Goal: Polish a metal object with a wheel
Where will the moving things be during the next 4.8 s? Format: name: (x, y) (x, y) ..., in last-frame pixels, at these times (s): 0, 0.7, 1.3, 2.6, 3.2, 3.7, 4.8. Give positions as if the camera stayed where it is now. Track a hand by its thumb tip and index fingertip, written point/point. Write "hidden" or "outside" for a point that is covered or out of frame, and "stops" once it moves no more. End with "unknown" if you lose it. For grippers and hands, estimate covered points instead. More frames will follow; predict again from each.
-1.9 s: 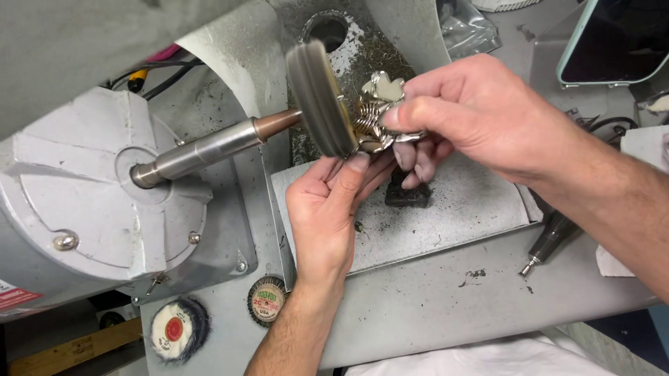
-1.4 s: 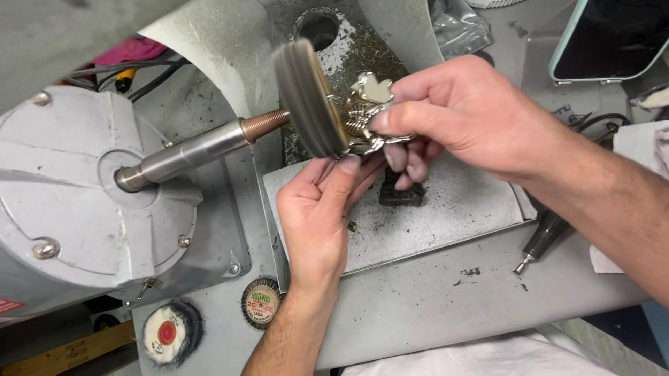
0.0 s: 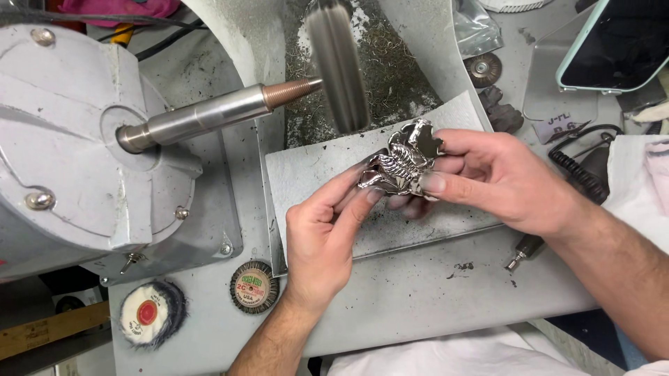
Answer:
shiny silver skeleton figure: (401, 162) (341, 182) (328, 167) (348, 162) (330, 205) (362, 184) (352, 171)
left hand: (375, 194)/(373, 160) (323, 189)/(321, 147) (300, 189)/(298, 138) (325, 182)/(303, 130) (315, 243)/(282, 175) (344, 212)/(330, 163) (322, 152)/(332, 139)
right hand: (425, 188)/(396, 169) (354, 187)/(333, 184) (361, 177)/(340, 167) (391, 165)/(367, 154) (369, 231)/(347, 208) (386, 177)/(365, 192) (366, 183)/(352, 178)

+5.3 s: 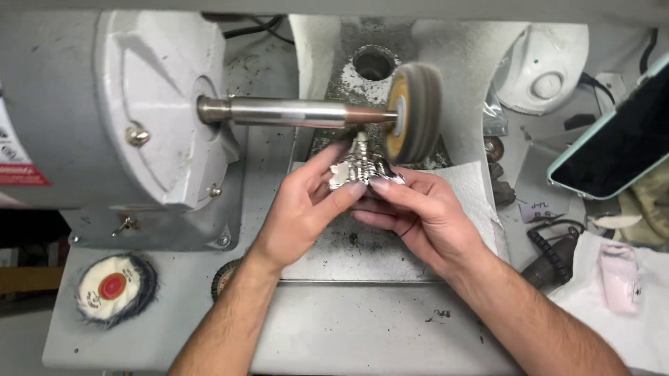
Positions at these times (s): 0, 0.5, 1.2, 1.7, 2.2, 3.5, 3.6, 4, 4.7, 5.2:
shiny silver skeleton figure: (362, 165) (365, 155) (366, 152) (361, 146) (367, 154) (348, 139) (348, 138) (349, 141) (348, 205) (349, 207)
left hand: (362, 185)/(364, 136) (359, 179)/(371, 140) (364, 169)/(368, 154) (357, 169)/(363, 154) (363, 178)/(374, 133) (341, 154)/(365, 122) (342, 154)/(364, 119) (341, 157)/(366, 127) (336, 249)/(343, 154) (341, 254)/(337, 158)
right hand: (377, 186)/(360, 175) (379, 181)/(365, 177) (391, 171)/(374, 172) (385, 168)/(371, 160) (395, 177)/(382, 179) (373, 167)/(364, 165) (375, 167)/(364, 158) (375, 167)/(365, 160) (358, 240)/(346, 213) (362, 241)/(351, 225)

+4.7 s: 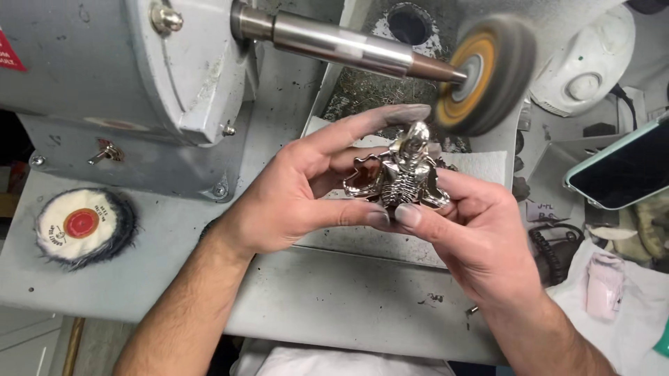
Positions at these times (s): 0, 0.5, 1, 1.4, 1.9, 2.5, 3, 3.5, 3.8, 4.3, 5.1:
shiny silver skeleton figure: (401, 173) (398, 176) (397, 185) (393, 179) (397, 175) (423, 150) (421, 143) (412, 153) (412, 144) (428, 146) (430, 147)
left hand: (392, 220)/(413, 111) (388, 226)/(396, 117) (390, 227)/(394, 131) (389, 221)/(388, 131) (383, 172)/(380, 127) (417, 128)/(424, 103) (417, 122)/(424, 95) (394, 137)/(402, 105) (397, 126)/(400, 104) (417, 125)/(411, 99) (419, 126)/(414, 101)
right hand: (402, 214)/(386, 183) (405, 216)/(388, 196) (413, 220)/(406, 190) (408, 218)/(395, 176) (415, 193)/(398, 177) (447, 161)/(427, 152) (441, 159)/(428, 162) (431, 166)/(412, 163) (424, 166)/(416, 162) (454, 159)/(428, 150) (457, 159)/(433, 150)

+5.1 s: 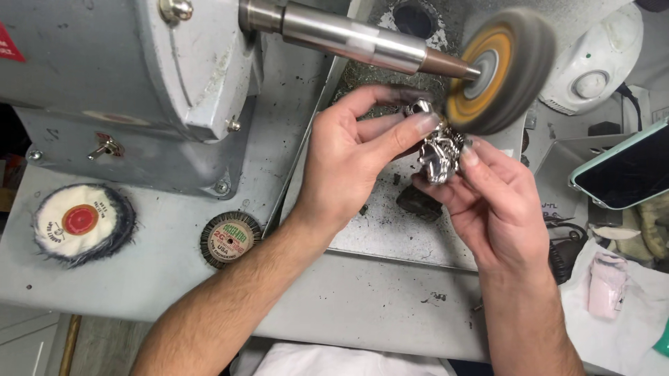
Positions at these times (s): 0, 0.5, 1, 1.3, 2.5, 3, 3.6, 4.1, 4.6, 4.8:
shiny silver skeleton figure: (438, 144) (432, 143) (428, 144) (418, 170) (433, 139) (427, 136) (420, 212) (422, 220) (427, 198) (439, 182)
left hand: (429, 122)/(423, 96) (439, 116)/(439, 96) (438, 121)/(440, 95) (399, 160)/(409, 118) (423, 111)/(419, 102) (416, 110)/(416, 99) (407, 192)/(414, 167) (407, 255)/(406, 189) (400, 177)/(411, 173) (416, 168)/(426, 155)
right hand: (465, 156)/(439, 146) (447, 159)/(423, 138) (445, 165)/(422, 142) (427, 192)/(421, 176) (458, 154)/(434, 148) (451, 154)/(432, 148) (468, 210)/(423, 217) (451, 226)/(435, 218) (458, 206)/(463, 178) (470, 191)/(479, 157)

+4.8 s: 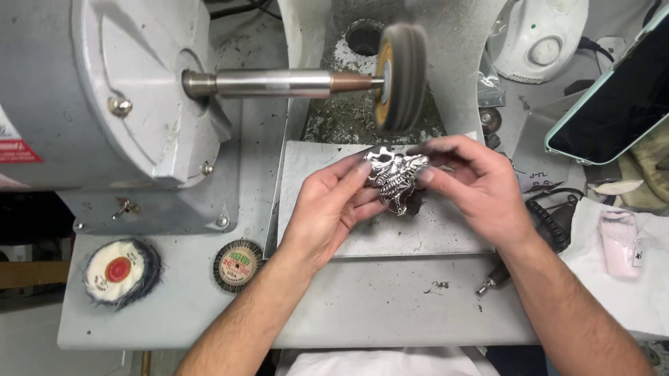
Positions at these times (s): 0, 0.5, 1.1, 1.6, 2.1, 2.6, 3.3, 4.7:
shiny silver skeleton figure: (394, 176) (402, 145) (418, 139) (412, 141) (418, 134) (419, 133) (396, 158) (420, 126)
left hand: (367, 169)/(380, 155) (386, 156)/(383, 128) (392, 148)/(398, 123) (386, 150)/(388, 123) (392, 143)/(393, 121) (401, 147)/(390, 115) (383, 174)/(370, 148) (406, 145)/(395, 118)
right hand: (423, 178)/(424, 147) (424, 124)/(426, 100) (434, 117)/(438, 94) (427, 116)/(432, 95) (436, 107)/(435, 86) (435, 103)/(427, 90) (420, 141)/(414, 111) (434, 98)/(428, 89)

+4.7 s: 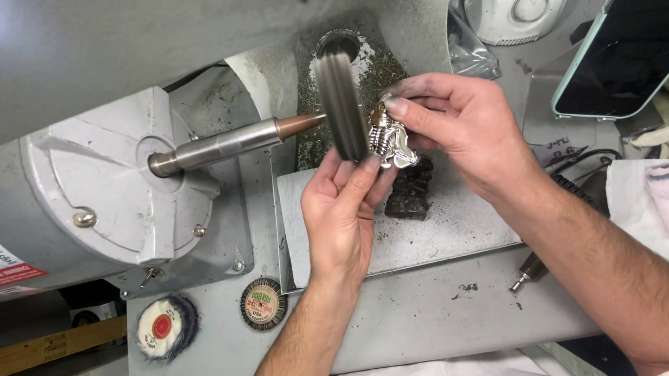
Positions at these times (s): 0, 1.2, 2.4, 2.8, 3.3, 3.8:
shiny silver skeleton figure: (387, 137) (397, 127) (428, 187) (407, 228) (359, 207) (348, 193)
left hand: (376, 161)/(361, 135) (392, 156)/(376, 130) (429, 215)/(403, 158) (343, 213)/(396, 221) (335, 211)/(349, 202) (322, 203)/(327, 189)
right hand: (391, 107)/(386, 96) (404, 98)/(400, 83) (455, 161)/(447, 133) (405, 206)/(388, 168) (401, 187)/(387, 176) (375, 190)/(374, 162)

